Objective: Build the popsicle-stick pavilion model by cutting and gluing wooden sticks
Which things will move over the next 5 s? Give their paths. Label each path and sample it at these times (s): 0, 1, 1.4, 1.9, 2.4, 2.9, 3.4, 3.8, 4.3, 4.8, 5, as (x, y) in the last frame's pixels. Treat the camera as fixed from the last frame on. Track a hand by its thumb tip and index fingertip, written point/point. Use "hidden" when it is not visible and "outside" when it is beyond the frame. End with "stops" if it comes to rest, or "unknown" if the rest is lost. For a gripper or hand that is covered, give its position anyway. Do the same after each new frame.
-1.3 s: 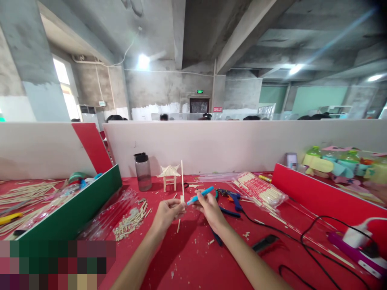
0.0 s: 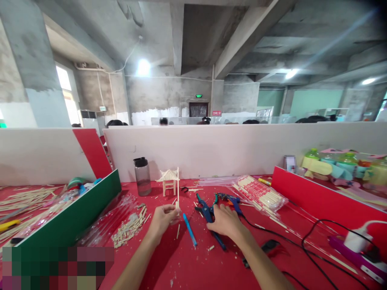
blue-handled cutting pliers: (209, 216) (203, 202) (198, 212) (196, 211) stops
long wooden stick: (178, 188) (182, 189) (185, 191) (188, 194) (188, 194) (189, 195) (189, 195) (188, 195) (188, 195) stops
short wooden stick pieces: (177, 205) (179, 207) (181, 210) (182, 212) stops
left hand: (182, 209)/(179, 212) (184, 210)/(179, 214) (186, 214)/(181, 217) (187, 217)/(183, 219) stops
right hand: (209, 223)/(214, 210) (206, 206)/(203, 206) (202, 217)/(200, 217) (201, 217)/(202, 222) (201, 218)/(205, 224) (201, 218)/(204, 225) (200, 219)/(203, 224) (200, 218)/(204, 225) (200, 218)/(204, 226) (199, 219)/(202, 224) (198, 218)/(202, 224)

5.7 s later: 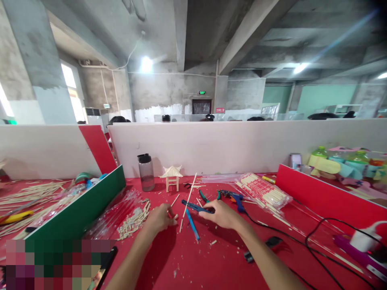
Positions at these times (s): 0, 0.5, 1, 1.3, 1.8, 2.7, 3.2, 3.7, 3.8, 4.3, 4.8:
blue-handled cutting pliers: (197, 208) (193, 212) (189, 212) (189, 211) (187, 211) (187, 210) (202, 204) (211, 209) (211, 211) (216, 214) (216, 214)
long wooden stick: (190, 194) (186, 196) (184, 191) (183, 190) (183, 190) (186, 192) (183, 187) (192, 204) stops
left hand: (175, 221)/(172, 218) (182, 211)/(186, 198) (176, 214)/(185, 206) (175, 215)/(185, 205) (173, 215)/(182, 205) (174, 214)/(181, 204) (173, 210)/(178, 204) (180, 223)/(185, 219) (181, 224)/(186, 220) (180, 226)/(182, 212) (180, 226)/(181, 219)
right hand: (201, 213)/(203, 215) (198, 217)/(198, 217) (195, 218)/(198, 215) (194, 214)/(198, 214) (190, 208)/(199, 218) (190, 207)/(199, 217) (200, 206)/(210, 209) (207, 215)/(214, 204) (208, 219)/(213, 204) (199, 210)/(200, 206) (194, 217)/(187, 215)

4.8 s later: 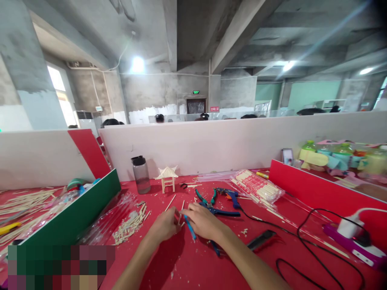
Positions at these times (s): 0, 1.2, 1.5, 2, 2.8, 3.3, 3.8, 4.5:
short wooden stick pieces: hidden hidden hidden (178, 209) (179, 207) (181, 207) (187, 207) (187, 211)
left hand: (176, 227)/(177, 220) (176, 227)/(177, 216) (178, 224)/(175, 214) (182, 208)/(174, 202) (182, 206)/(178, 204) (184, 204)/(180, 208) (187, 218)/(188, 198) (189, 219)/(192, 203)
right hand: (190, 217)/(182, 215) (185, 220)/(181, 218) (189, 216)/(179, 203) (179, 216)/(177, 201) (181, 208)/(175, 204) (181, 211)/(182, 210) (185, 205)/(186, 205) (184, 208)/(186, 208)

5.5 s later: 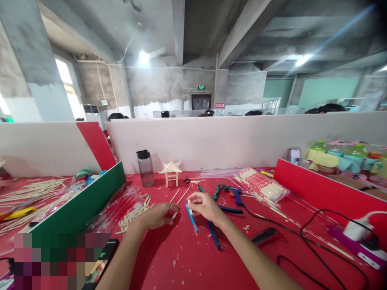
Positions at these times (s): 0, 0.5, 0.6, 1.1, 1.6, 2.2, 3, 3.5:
short wooden stick pieces: (190, 206) (190, 205) (190, 204) (190, 205) (190, 203) (190, 203) (196, 197) (196, 197)
short wooden stick: hidden (185, 203) (187, 204) (187, 205) (188, 203) (187, 203) (176, 212) hidden
right hand: (186, 206)/(188, 201) (188, 203)/(190, 200) (188, 203)/(190, 201) (187, 203)/(189, 201) (189, 201)/(189, 199) (187, 202)/(191, 199) (193, 195)/(197, 192) (194, 194)/(197, 192)

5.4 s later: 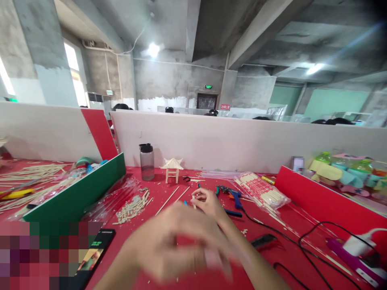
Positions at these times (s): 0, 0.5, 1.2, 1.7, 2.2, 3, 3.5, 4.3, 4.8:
long wooden stick: (181, 196) (185, 196) (191, 190) (185, 186) (189, 188) (198, 185) stops
left hand: (192, 213)/(195, 204) (175, 203)/(177, 202) (193, 202)/(188, 204) (190, 199)/(185, 199) (188, 204)/(183, 198) (192, 203)/(196, 197) (191, 203)/(194, 198) stops
right hand: (193, 200)/(193, 197) (192, 201)/(193, 198) (191, 198)/(192, 195) (188, 200)/(189, 197) (188, 197)/(187, 200) (195, 190)/(194, 192) (195, 190)/(194, 193) (196, 191)/(196, 191) (195, 194)/(195, 193)

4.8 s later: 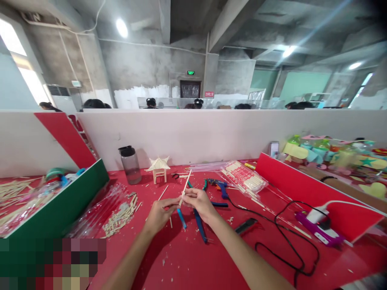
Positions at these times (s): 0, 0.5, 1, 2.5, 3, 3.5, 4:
left hand: (179, 207)/(182, 200) (178, 207)/(182, 200) (178, 207)/(183, 199) (183, 203)/(178, 201) (183, 205)/(181, 206) (183, 206)/(179, 210) (182, 206)/(180, 209)
right hand: (183, 197)/(183, 194) (182, 197)/(183, 195) (182, 196)/(183, 196) (179, 198)/(181, 199) (179, 199)/(180, 200) stops

